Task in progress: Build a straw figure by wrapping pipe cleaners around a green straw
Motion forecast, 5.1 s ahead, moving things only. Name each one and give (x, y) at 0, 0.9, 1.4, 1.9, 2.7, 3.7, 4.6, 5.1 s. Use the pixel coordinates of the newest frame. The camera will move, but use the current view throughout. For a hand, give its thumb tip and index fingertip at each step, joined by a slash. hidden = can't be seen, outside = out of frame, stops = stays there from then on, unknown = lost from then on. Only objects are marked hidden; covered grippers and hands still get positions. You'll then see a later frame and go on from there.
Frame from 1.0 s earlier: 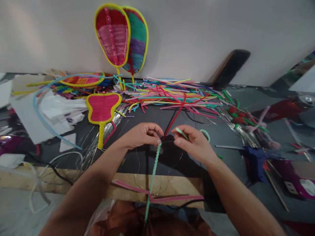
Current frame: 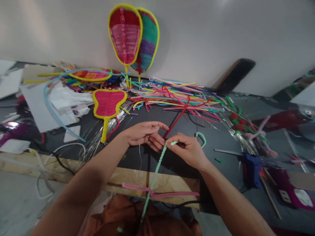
green straw figure with pink arms: (154, 178) (156, 177) (153, 179) (151, 184) (152, 186) (154, 184) (156, 182) (158, 182)
left hand: (161, 128)/(167, 130) (167, 143)/(163, 142) (161, 147)/(163, 144) (157, 145)/(161, 144) (158, 146)/(159, 147) (161, 146)/(160, 145) (164, 142)/(161, 143) (165, 141)/(164, 143)

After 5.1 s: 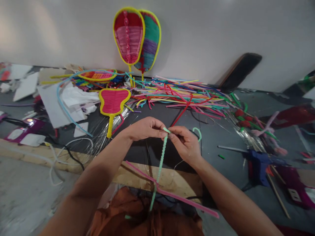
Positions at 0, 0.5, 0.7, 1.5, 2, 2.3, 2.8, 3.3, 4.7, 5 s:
mint green pipe cleaner: (198, 134) (193, 133) (193, 132) (202, 133) (194, 132) (194, 130) (172, 139) (154, 135) (170, 127) (167, 122)
right hand: (170, 136)/(168, 132) (170, 136)/(167, 134) (168, 137)/(167, 136) (174, 136)/(173, 137) (166, 138)/(166, 139) (169, 138)/(168, 132) (174, 130)/(171, 131) (158, 138)/(158, 139) (171, 122)/(174, 127) (170, 135)/(168, 132)

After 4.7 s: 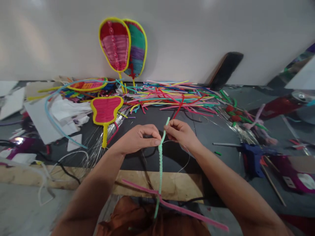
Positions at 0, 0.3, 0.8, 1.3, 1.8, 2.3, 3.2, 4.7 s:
green straw figure with pink arms: (160, 180) (159, 178) (161, 178) (162, 177) (158, 177) (159, 177) (162, 177) (154, 181)
mint green pipe cleaner: (165, 131) (161, 126) (168, 128) (168, 126) (156, 131) (163, 135) (155, 172) (178, 184)
right hand: (165, 126)/(169, 130) (165, 139)/(163, 136) (161, 147)/(160, 149) (162, 148)/(165, 152) (160, 149)/(163, 154) (172, 135)/(166, 124) (166, 140)/(167, 142) (170, 145)/(164, 145)

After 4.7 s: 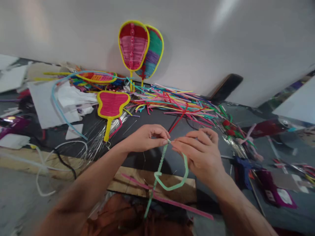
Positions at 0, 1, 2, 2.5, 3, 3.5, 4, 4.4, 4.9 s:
green straw figure with pink arms: (157, 178) (155, 180) (152, 179) (159, 178) (156, 184) (156, 185) (161, 175) (168, 175) (170, 176)
mint green pipe cleaner: (182, 182) (179, 184) (143, 188) (132, 168) (126, 175) (145, 179) (167, 163) (172, 156) (182, 154)
left hand: (167, 143)/(167, 144) (165, 143)/(164, 146) (165, 142)/(163, 144) (168, 146)/(164, 148) (169, 155)/(164, 158) (167, 153)/(164, 155) (167, 143)/(162, 144) (171, 142)/(165, 146) (170, 144)/(165, 146)
right hand: (176, 146)/(171, 145) (178, 140)/(177, 138) (178, 155)/(167, 152) (160, 159)/(155, 161) (150, 174)/(134, 176) (155, 166)/(145, 169) (171, 143)/(170, 146) (172, 142)/(171, 145) (179, 145)/(177, 144)

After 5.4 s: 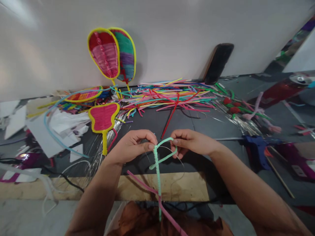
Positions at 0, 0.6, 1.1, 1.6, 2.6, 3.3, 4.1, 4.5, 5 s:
green straw figure with pink arms: (159, 182) (162, 182) (165, 182) (163, 180) (163, 180) (162, 179) (163, 177) (166, 178) (167, 179)
mint green pipe cleaner: (173, 151) (172, 158) (157, 152) (201, 134) (166, 143) (166, 141) (202, 143) (208, 143) (211, 143)
left hand: (156, 147)/(154, 148) (161, 147)/(158, 147) (163, 146)/(161, 147) (164, 142)/(162, 143) (163, 148)/(163, 132) (159, 143)/(162, 139) (157, 137)/(161, 141) (159, 138)/(164, 142) (166, 136)/(165, 141)
right hand: (171, 142)/(173, 147) (167, 144)/(164, 146) (162, 146)/(161, 145) (173, 139)/(164, 128) (168, 144)/(165, 144) (168, 142)/(165, 142) (167, 142)/(164, 142) (167, 142)/(166, 142) (169, 141)/(168, 143)

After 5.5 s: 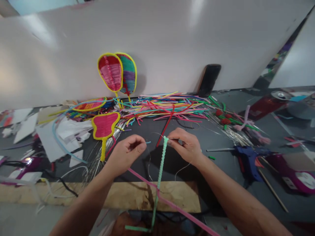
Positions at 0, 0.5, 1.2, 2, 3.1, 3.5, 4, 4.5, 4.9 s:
green straw figure with pink arms: (159, 180) (168, 190) (133, 197) (135, 194) (152, 188) (149, 185) (147, 183) stops
mint green pipe cleaner: (201, 151) (169, 141) (189, 167) (167, 154) (184, 132) (184, 133) (182, 133) (186, 127) (190, 130)
left hand: (146, 144)/(144, 147) (174, 154)/(171, 161) (165, 165)/(157, 168) (164, 164)/(158, 163) (170, 160)/(164, 153) (167, 156)/(164, 159) (166, 157)/(162, 160) (163, 149)/(162, 153) (161, 148)/(160, 151)
right hand: (169, 141)/(167, 142) (172, 142)/(170, 145) (171, 161)/(177, 163) (169, 153)/(170, 157) (168, 154)/(166, 157) (169, 148)/(163, 150) (168, 149)/(166, 153) (165, 151)/(168, 156) (166, 149)/(163, 144)

